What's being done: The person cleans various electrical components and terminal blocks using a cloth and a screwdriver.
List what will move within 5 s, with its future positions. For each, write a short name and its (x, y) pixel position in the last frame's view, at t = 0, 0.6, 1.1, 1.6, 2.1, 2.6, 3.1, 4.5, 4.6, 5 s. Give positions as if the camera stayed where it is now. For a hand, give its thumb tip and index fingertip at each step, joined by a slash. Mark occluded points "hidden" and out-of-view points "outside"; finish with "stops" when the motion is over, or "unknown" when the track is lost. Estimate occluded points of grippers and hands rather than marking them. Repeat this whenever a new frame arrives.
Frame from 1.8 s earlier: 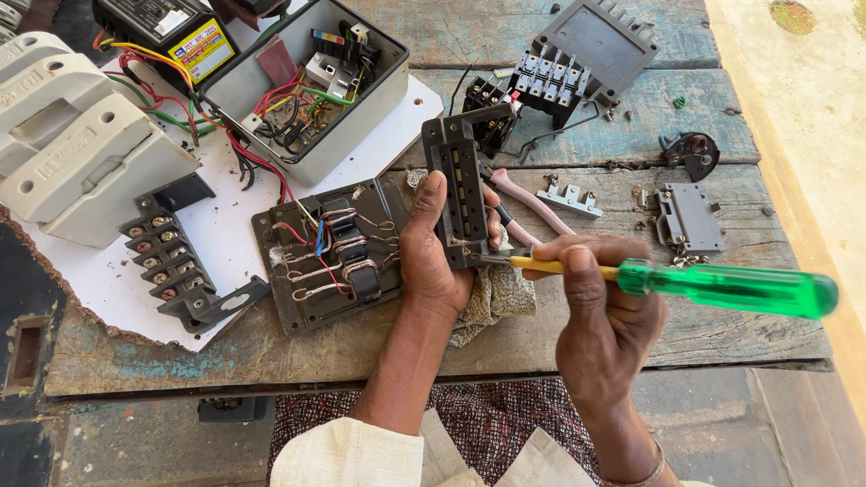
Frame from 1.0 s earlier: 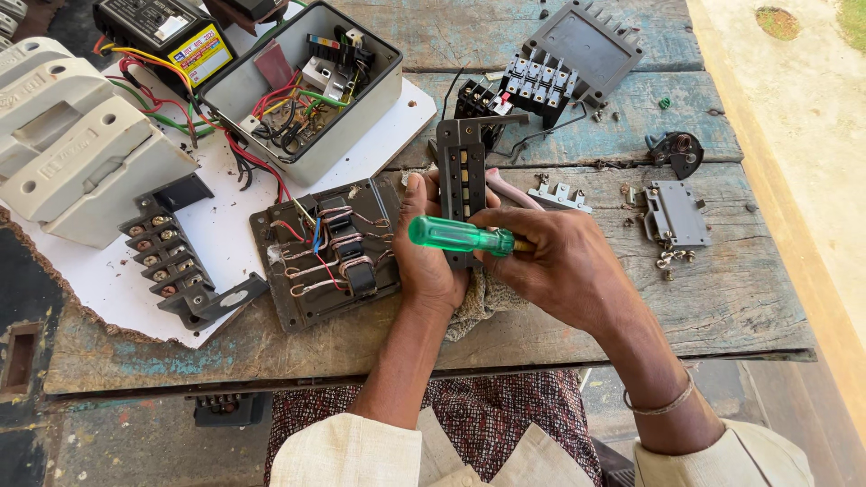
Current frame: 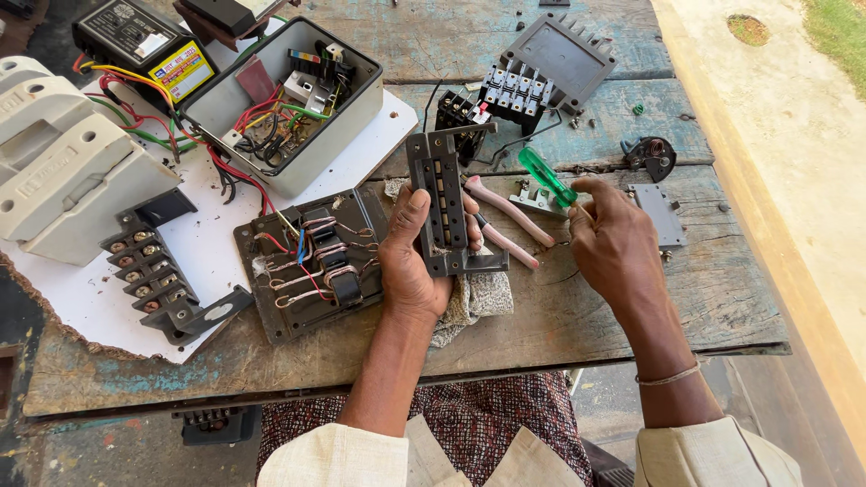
dark gray plastic terminal block frame: (445, 203) (434, 185) (420, 150) (423, 156) (426, 156) (401, 120) (416, 118) (424, 151) (413, 147) (438, 157)
green-handled screwdriver: (568, 199) (585, 224) stops
speckled gray cloth: (476, 298) (476, 298) (438, 222) (476, 235) (452, 208) (423, 181) (429, 207) (448, 233) (438, 231) (459, 244)
left hand: (418, 197)/(445, 186) (417, 200)/(421, 161) (403, 186)/(402, 144) (408, 154)/(409, 123) (406, 147)/(412, 122) (366, 143)/(400, 126) (391, 170)/(412, 162) (402, 193)/(403, 154) (400, 191)/(401, 150) (427, 181)/(409, 139)
right hand: (572, 210)/(576, 185) (464, 324)/(503, 262) (437, 256)/(432, 190) (487, 246)/(462, 211) (463, 264)/(434, 223) (433, 209)/(418, 150) (432, 157)/(455, 135) (448, 177)/(462, 173) (432, 199)/(437, 175) (461, 223)/(489, 217)

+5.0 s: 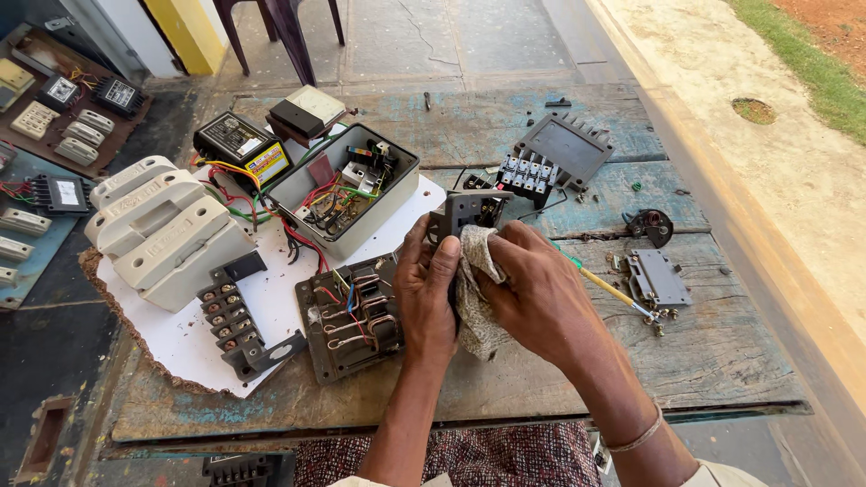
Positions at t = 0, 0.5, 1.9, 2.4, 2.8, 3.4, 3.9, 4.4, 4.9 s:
dark gray plastic terminal block frame: (459, 225) (454, 243) (435, 232) (432, 247) (430, 233) (431, 256) (406, 262) (310, 265) (313, 262)
speckled gray cloth: (475, 291) (494, 289) (451, 288) (517, 292) (449, 280) (470, 354) (465, 323) (382, 340) (383, 335)
left hand: (449, 243)/(436, 211) (435, 230)/(435, 200) (414, 230)/(414, 197) (405, 241)/(420, 195) (410, 240)/(415, 200) (450, 274)/(439, 247) (430, 286)/(417, 263) (330, 294)/(314, 265) (332, 295)/(320, 264)
right hand: (478, 277)/(501, 272) (510, 278)/(504, 260) (463, 339)/(432, 285) (530, 278)/(523, 256) (464, 324)/(436, 287) (453, 289)/(454, 252) (438, 178)/(430, 169) (403, 214)/(409, 218) (399, 214)/(396, 213)

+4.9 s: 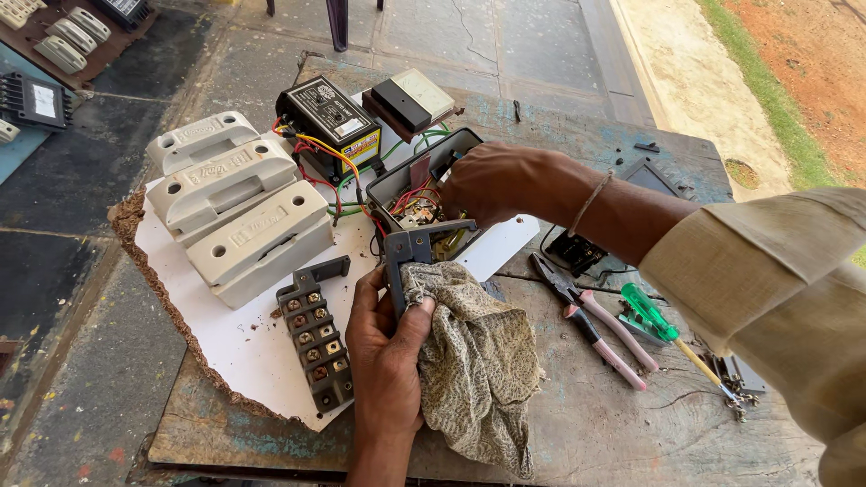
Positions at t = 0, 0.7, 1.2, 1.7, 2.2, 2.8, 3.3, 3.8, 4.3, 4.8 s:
dark gray plastic terminal block frame: (406, 260) (432, 259) (512, 299) (523, 285) (549, 297) (556, 301) (563, 302) (563, 298) (564, 297) (565, 308)
speckled gray cloth: (476, 358) (500, 355) (572, 324) (572, 353) (580, 376) (612, 363) (605, 367) (618, 391) (600, 360) (603, 385)
small yellow-handled screwdriver: (452, 239) (610, 192) (650, 297) (709, 305) (627, 318) (608, 355) (614, 379) (638, 329) (614, 370) (619, 377)
left hand: (427, 303)/(408, 262) (453, 295)/(438, 266) (502, 285)/(503, 265) (533, 318)/(522, 290) (562, 311)/(553, 296) (566, 317)/(555, 299) (560, 309)/(559, 299) (554, 311)/(552, 296) (555, 305)/(555, 303) (556, 302)/(555, 299)
right hand: (475, 219)/(469, 217) (619, 180)/(597, 179) (603, 303)/(603, 271) (681, 301)/(658, 293) (645, 325)/(637, 309) (595, 348)/(612, 343) (606, 370)/(611, 368) (627, 322)/(637, 322) (609, 364)/(618, 367) (616, 364)/(619, 366)

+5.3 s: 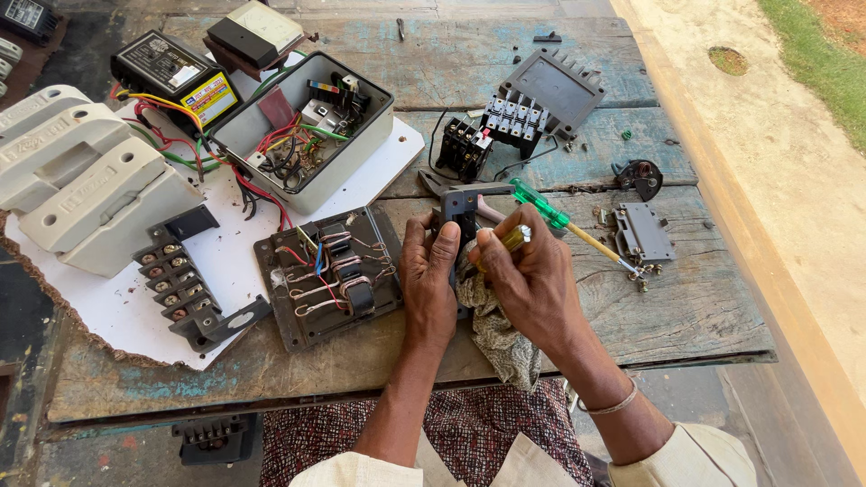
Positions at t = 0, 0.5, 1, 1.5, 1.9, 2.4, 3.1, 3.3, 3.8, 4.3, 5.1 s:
dark gray plastic terminal block frame: (461, 233) (455, 228) (457, 249) (454, 243) (453, 223) (454, 218) (470, 224) (474, 221) (457, 217) (447, 212) (452, 230)
speckled gray cloth: (495, 325) (490, 312) (521, 305) (521, 300) (495, 294) (490, 291) (491, 305) (497, 315) (485, 307) stops
small yellow-handled screwdriver: (499, 249) (504, 255) (552, 237) (555, 230) (516, 281) (514, 283) (517, 276) (519, 245) (507, 261) (517, 258) (513, 258)
left hand: (448, 229)/(455, 222) (439, 225)/(445, 213) (434, 223)/(444, 216) (434, 222)/(443, 210) (437, 226)/(439, 202) (435, 228)/(442, 200) (453, 238)/(458, 205) (463, 233)/(466, 206) (443, 225)/(452, 202) (429, 223)/(445, 204) (433, 219)/(444, 201)
right hand: (491, 233)/(501, 244) (490, 238)/(500, 242) (570, 207)/(563, 219) (576, 213)/(565, 217) (497, 274)/(488, 271) (496, 271)/(481, 271) (495, 265)/(487, 268) (501, 239)/(485, 259) (489, 252)/(476, 265) (512, 245)/(497, 257) (491, 244)/(488, 254)

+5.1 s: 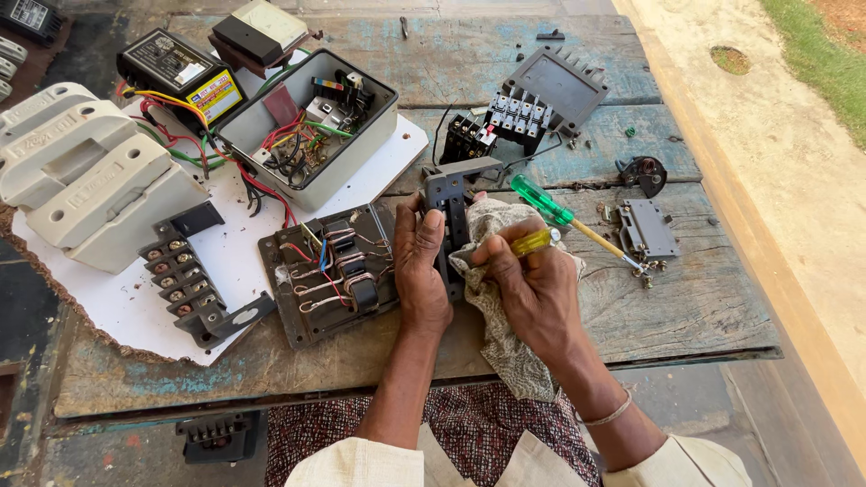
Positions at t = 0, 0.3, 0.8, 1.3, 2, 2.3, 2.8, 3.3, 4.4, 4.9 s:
dark gray plastic terminal block frame: (452, 223) (452, 224) (458, 222) (446, 218) (446, 219) (443, 218) (438, 223) (455, 227) (448, 193) (445, 198)
speckled gray cloth: (492, 298) (491, 301) (494, 304) (488, 308) (495, 305) (501, 301) (487, 307) (488, 315) (472, 310) (469, 308)
small yellow-handled screwdriver: (513, 250) (505, 251) (516, 233) (502, 243) (507, 241) (531, 229) (505, 261) (503, 246) (477, 255) (492, 247)
left hand: (433, 212)/(444, 195) (431, 216)/(440, 196) (438, 218)/(452, 199) (435, 227)/(439, 199) (450, 251)/(433, 194) (453, 257)/(426, 195) (406, 220)/(432, 195) (433, 218)/(453, 215) (419, 222)/(418, 198) (425, 221)/(413, 211)
right hand: (491, 237)/(489, 247) (483, 242)/(478, 251) (505, 221)/(495, 229) (484, 232)/(477, 233) (490, 237)/(478, 240) (531, 219)/(514, 222) (486, 253)/(475, 259) (479, 240)/(476, 257) (442, 248)/(444, 236) (461, 232)/(467, 221)

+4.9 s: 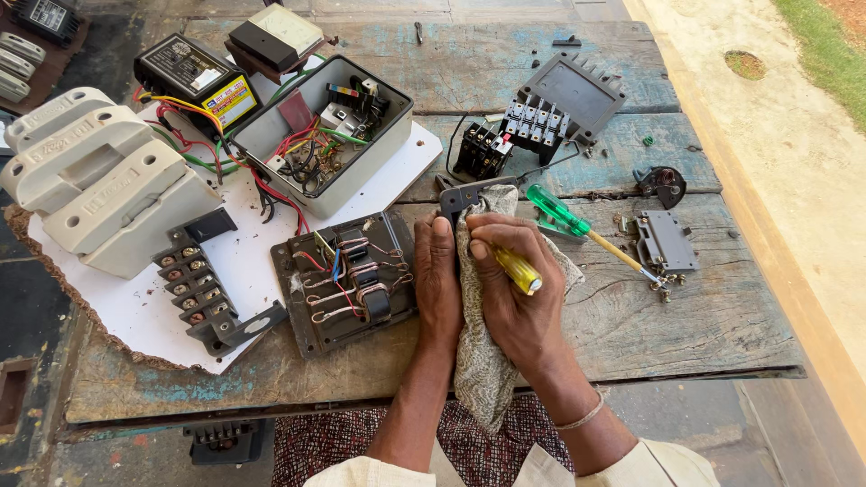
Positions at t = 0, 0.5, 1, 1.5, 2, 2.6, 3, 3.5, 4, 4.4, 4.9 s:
dark gray plastic terminal block frame: (457, 206) (455, 202) (454, 206) (467, 225) (463, 227) (455, 225) stops
speckled gray cloth: (482, 322) (482, 324) (484, 328) (501, 314) (492, 320) (496, 310) (497, 306) (498, 313) (496, 318) stops
small yellow-handled screwdriver: (506, 260) (514, 231) (515, 233) (530, 266) (516, 267) (525, 261) (567, 258) (550, 274) (533, 289) (532, 268) (527, 288)
left hand: (437, 229)/(424, 217) (434, 226)/(456, 213) (431, 229)/(427, 220) (435, 228)/(440, 207) (435, 222)/(457, 207) (420, 221)/(436, 201) (422, 219)/(452, 203) (472, 235)/(453, 207) (468, 235)/(452, 202) (468, 236)/(458, 204) (459, 246)/(456, 207)
right hand: (475, 244)/(481, 233) (481, 228)/(480, 220) (484, 234)/(479, 226) (511, 262)/(503, 265) (494, 267)/(486, 267) (510, 263)/(500, 261) (566, 254)/(547, 254) (517, 280)/(499, 280) (502, 287)/(495, 282) (512, 268)/(503, 266) (506, 279)/(501, 273)

